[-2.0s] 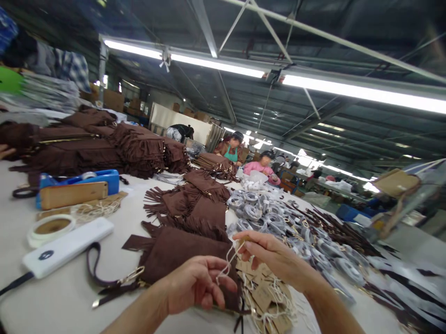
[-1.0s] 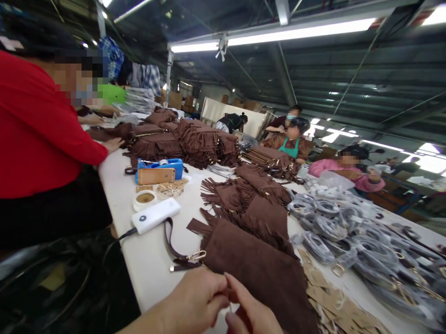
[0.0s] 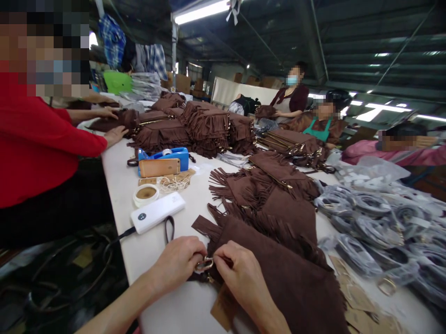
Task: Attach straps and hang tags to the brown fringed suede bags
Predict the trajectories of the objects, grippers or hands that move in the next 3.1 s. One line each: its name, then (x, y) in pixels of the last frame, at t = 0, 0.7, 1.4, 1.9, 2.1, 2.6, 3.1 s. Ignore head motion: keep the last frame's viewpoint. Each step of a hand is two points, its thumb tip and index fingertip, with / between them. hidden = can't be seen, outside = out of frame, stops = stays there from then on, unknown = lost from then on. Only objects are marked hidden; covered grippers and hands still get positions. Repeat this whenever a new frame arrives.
brown fringed suede bag with wrist strap: (279, 276) (282, 280) (290, 289) (289, 287) (288, 284) hidden hidden
kraft hang tag with string: (224, 307) (224, 313) (224, 300) (223, 298) (219, 298) hidden hidden
left hand: (198, 258)/(206, 265) (200, 257)/(201, 267) (216, 239)/(216, 251) (212, 258)/(210, 266) (212, 253)/(208, 265) (181, 219)/(186, 220) (180, 227)/(187, 222)
right hand: (220, 257)/(216, 267) (217, 260)/(211, 269) (217, 253)/(212, 257) (220, 250)/(220, 263) (221, 250)/(222, 264) (195, 230)/(193, 233) unknown

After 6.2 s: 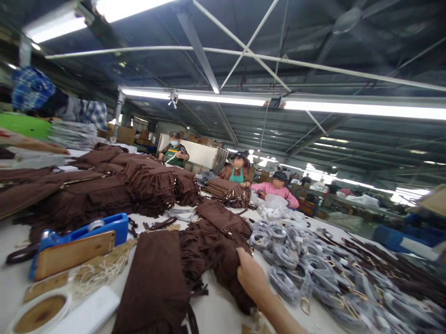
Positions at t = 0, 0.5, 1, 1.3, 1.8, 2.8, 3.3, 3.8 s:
brown fringed suede zipper bag: (226, 262) (218, 307) outside outside outside outside outside outside

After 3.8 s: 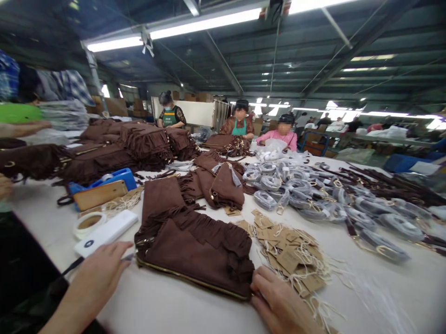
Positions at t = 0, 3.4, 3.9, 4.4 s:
brown fringed suede zipper bag: (195, 252) (186, 247) stops

